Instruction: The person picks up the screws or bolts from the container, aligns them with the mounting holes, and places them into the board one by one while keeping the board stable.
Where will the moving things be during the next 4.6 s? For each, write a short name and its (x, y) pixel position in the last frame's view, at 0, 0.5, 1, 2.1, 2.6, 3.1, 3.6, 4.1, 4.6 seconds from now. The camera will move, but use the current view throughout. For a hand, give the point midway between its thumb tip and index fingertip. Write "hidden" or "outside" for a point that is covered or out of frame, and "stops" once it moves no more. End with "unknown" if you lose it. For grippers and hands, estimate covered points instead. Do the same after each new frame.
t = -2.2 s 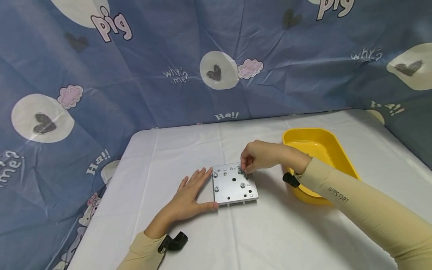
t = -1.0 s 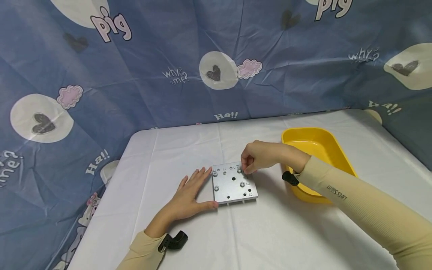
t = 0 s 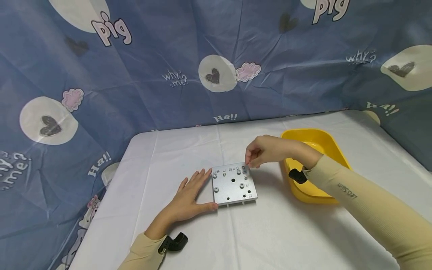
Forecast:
right hand: (246, 166) (258, 155) (281, 148) (288, 160) (291, 160) (295, 158) stops

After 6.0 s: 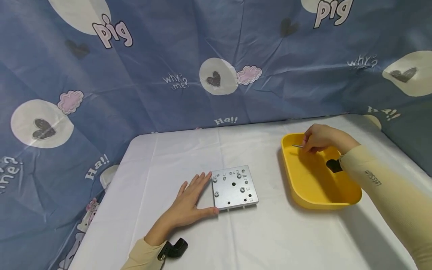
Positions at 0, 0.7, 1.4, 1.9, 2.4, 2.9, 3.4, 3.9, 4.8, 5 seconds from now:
long silver bolt: (298, 146) (283, 141) (260, 154) (252, 163) (249, 171) (244, 174) (236, 177) stops
right hand: (299, 151) (283, 144) (259, 154) (252, 161) (248, 166) (241, 170) (232, 174) (228, 174) stops

